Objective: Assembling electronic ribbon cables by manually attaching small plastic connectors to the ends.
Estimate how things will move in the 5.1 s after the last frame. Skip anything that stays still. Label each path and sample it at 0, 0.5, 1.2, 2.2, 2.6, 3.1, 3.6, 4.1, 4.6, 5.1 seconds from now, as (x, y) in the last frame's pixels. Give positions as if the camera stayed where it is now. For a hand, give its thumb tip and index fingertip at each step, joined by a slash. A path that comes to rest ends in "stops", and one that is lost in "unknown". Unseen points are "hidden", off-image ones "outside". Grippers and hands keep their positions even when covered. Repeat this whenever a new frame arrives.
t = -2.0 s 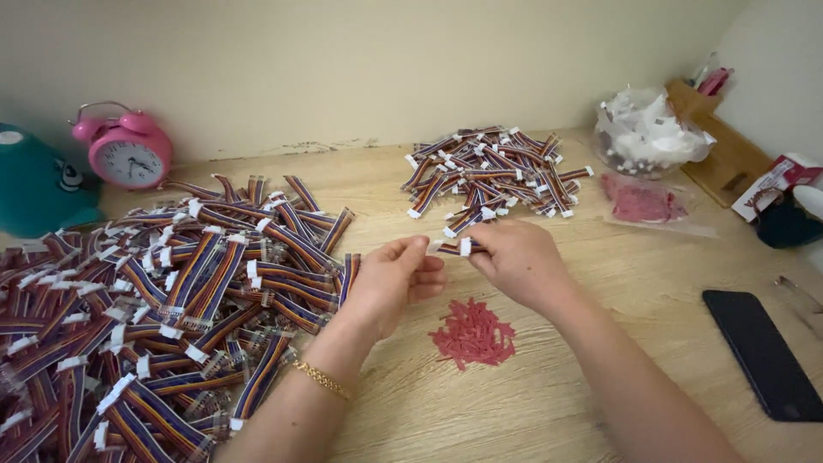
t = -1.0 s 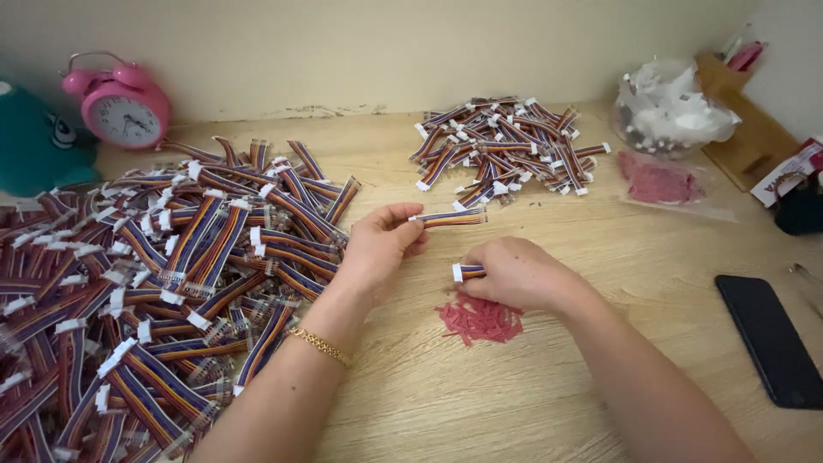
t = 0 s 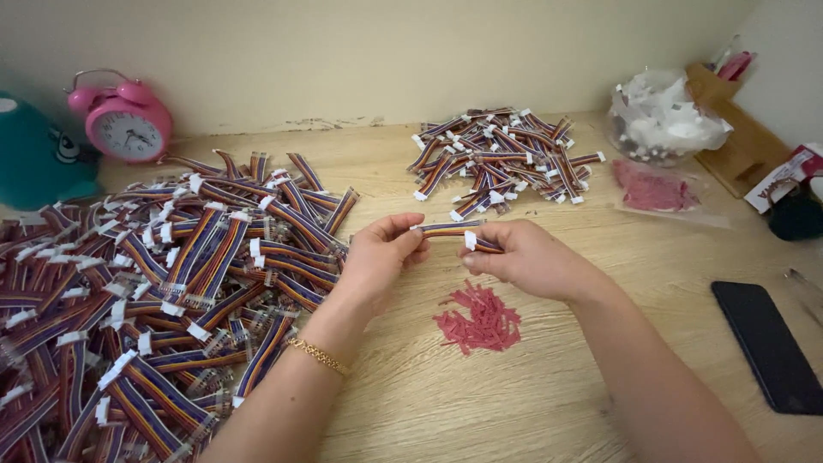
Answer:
ribbon cable with white connector: (484, 244) (494, 224) (488, 230) (489, 232) (488, 233) (485, 218) (464, 240) (461, 238) (483, 190) (468, 218)
ribbon cable with white connector: (447, 229) (447, 231) (454, 237) (459, 236) (458, 233) (454, 231) (445, 234) (445, 232) (437, 204) (339, 249)
small pink plastic clip: (463, 253) (463, 245) (462, 240) (454, 238) (452, 234) hidden hidden hidden hidden hidden
left hand: (419, 235)/(420, 220) (429, 237)/(431, 221) (444, 236)/(438, 227) (447, 239)/(436, 218) (446, 237)/(435, 219) (431, 230)/(428, 214) (441, 236)/(443, 218) (444, 234)/(449, 218) (401, 203)/(410, 176) (181, 186)/(212, 179)
right hand: (469, 264)/(462, 257) (467, 248)/(464, 234) (461, 254)/(459, 232) (455, 250)/(455, 225) (454, 251)/(454, 224) (474, 224)/(472, 213) (464, 241)/(469, 254) (466, 239)/(462, 250) (480, 220)/(476, 205) (478, 221)/(457, 201)

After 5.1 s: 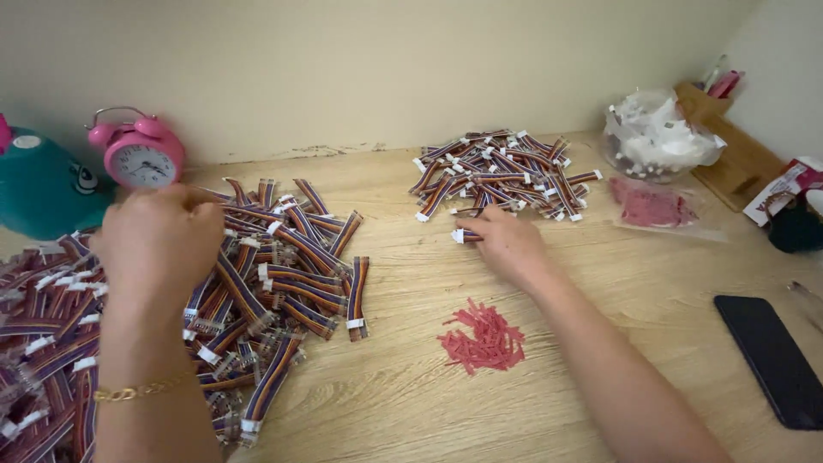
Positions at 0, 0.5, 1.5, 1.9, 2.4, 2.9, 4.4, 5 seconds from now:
ribbon cable with white connector: (468, 237) (496, 217) (491, 268) (469, 288) (469, 263) (457, 282) (456, 261) (468, 252)
ribbon cable with white connector: (345, 271) (256, 316) stops
ribbon cable with white connector: hidden (470, 218) (419, 231) (432, 238) (431, 238) (432, 240) (435, 248) (441, 250)
left hand: (194, 214)/(222, 206) (426, 244)/(427, 230) (389, 241)/(390, 225) (401, 247)/(403, 229) (402, 247)/(403, 232) (404, 250)/(404, 233) (434, 264)/(429, 239) (433, 257)/(421, 234)
right hand: (478, 239)/(458, 221) (486, 227)/(479, 218) (487, 285)/(479, 272) (468, 308)/(481, 297) (465, 293)/(479, 291) (452, 298)/(469, 295) (443, 271)/(441, 241) (441, 268)/(437, 238)

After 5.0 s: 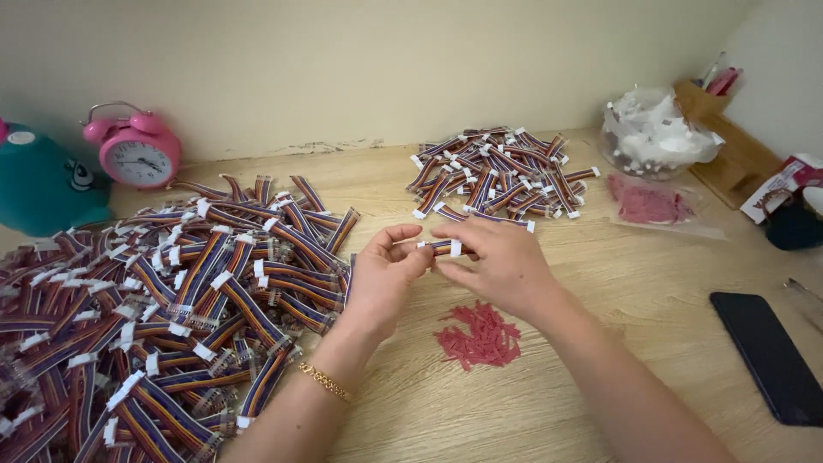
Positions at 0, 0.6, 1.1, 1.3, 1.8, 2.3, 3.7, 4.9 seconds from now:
ribbon cable with white connector: (465, 250) (468, 252) (469, 257) (469, 257) (469, 234) (453, 257) (505, 228) (490, 237)
ribbon cable with white connector: (438, 247) (443, 250) (444, 256) (443, 256) (442, 245) (437, 255) hidden (225, 277)
left hand: (431, 254)/(419, 231) (432, 251)/(432, 236) (433, 256)/(432, 240) (433, 258)/(430, 242) (422, 248)/(421, 233) (436, 258)/(440, 245) (224, 208)/(243, 235) (399, 230)/(406, 230)
right hand: (439, 265)/(434, 235) (444, 263)/(441, 242) (446, 265)/(442, 250) (444, 265)/(432, 248) (472, 241)/(468, 248) (458, 259)/(458, 267) (486, 237)/(497, 243) (479, 237)/(478, 231)

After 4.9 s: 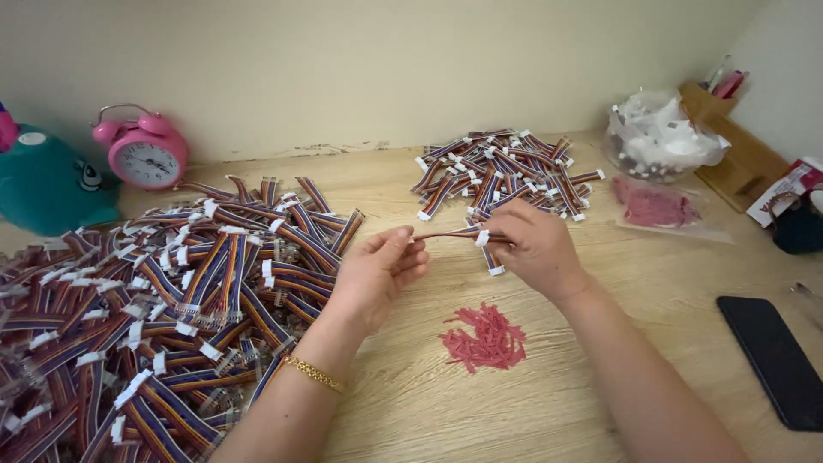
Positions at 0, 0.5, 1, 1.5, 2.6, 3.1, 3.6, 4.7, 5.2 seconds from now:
ribbon cable with white connector: (495, 239) (501, 212) (501, 231) (464, 305) (496, 217) (493, 221) (484, 240) (484, 242) (474, 255)
ribbon cable with white connector: (445, 234) (454, 244) (439, 231) (446, 238) (451, 252) (458, 257) (463, 271) (452, 249) (461, 268)
left hand: (405, 231)/(411, 231) (429, 257)/(429, 245) (408, 249)/(403, 233) (415, 253)/(413, 241) (427, 256)/(429, 243) (434, 258)/(440, 248) (448, 255)/(457, 262) (436, 260)/(444, 250) (435, 264)/(426, 239)
right hand: (484, 239)/(483, 232) (476, 222)/(481, 231) (479, 253)/(497, 248) (463, 330)/(477, 317) (474, 230)/(475, 234) (471, 233)/(473, 227) (455, 254)/(454, 248) (464, 261)/(461, 239) (461, 278)/(453, 255)

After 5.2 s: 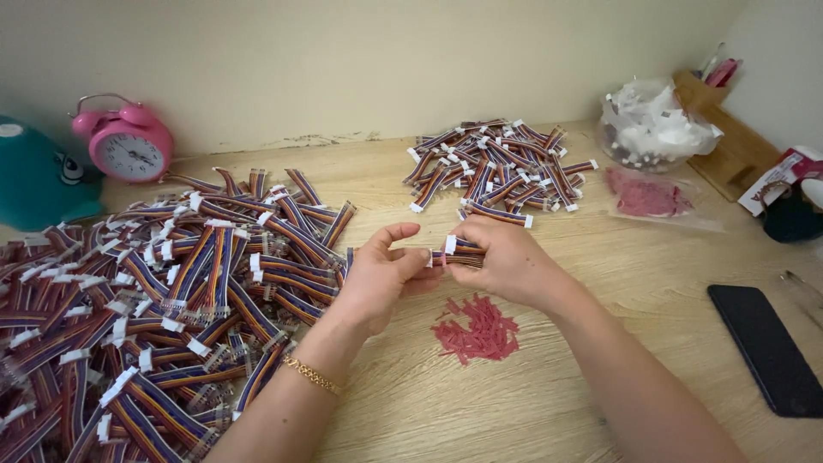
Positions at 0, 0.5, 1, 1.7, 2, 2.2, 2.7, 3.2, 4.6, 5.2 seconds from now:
ribbon cable with white connector: (465, 247) (464, 246) (466, 244) (465, 246) (465, 248) (464, 243) (466, 247) (464, 252) (455, 250) (450, 253)
ribbon cable with white connector: (453, 260) (451, 257) (448, 254) (438, 251) (437, 250) (437, 246) (439, 251) (436, 252) stops
right hand: (453, 270)/(445, 247) (447, 263)/(442, 247) (443, 262)/(441, 243) (441, 261)/(440, 246) (439, 259)/(435, 246) (441, 259)/(434, 235) (450, 258)/(440, 242) (441, 264)/(432, 247) (435, 269)/(430, 236) (451, 254)/(452, 258)

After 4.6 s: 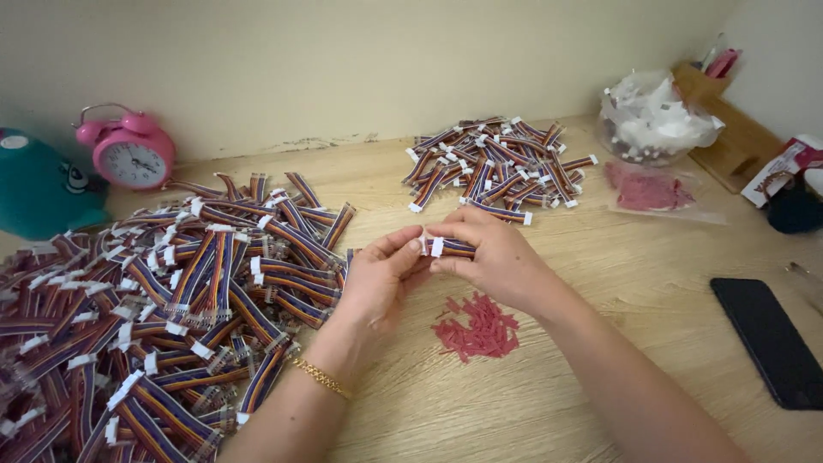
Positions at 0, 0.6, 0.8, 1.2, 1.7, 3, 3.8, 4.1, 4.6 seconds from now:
ribbon cable with white connector: (453, 248) (448, 251) (450, 252) (447, 243) (506, 222) (490, 211) (457, 288) (457, 286) (471, 243)
ribbon cable with white connector: (427, 243) (430, 248) (431, 249) (432, 238) (362, 216) (226, 273) stops
ribbon cable with white connector: hidden hidden hidden hidden hidden (446, 221) (438, 238) (441, 241) (434, 237)
left hand: (421, 244)/(418, 230) (424, 248)/(428, 233) (429, 250)/(433, 235) (422, 245)/(428, 227) (319, 209)/(335, 190) (426, 255)/(436, 245) (409, 247)/(413, 234) stops
right hand: (434, 267)/(428, 235) (449, 252)/(450, 255) (448, 253)/(448, 258) (448, 248)/(448, 251) (484, 243)/(500, 237) (452, 218)/(459, 208) (457, 309)/(465, 298) (456, 306)/(467, 297) (458, 265)/(452, 258)

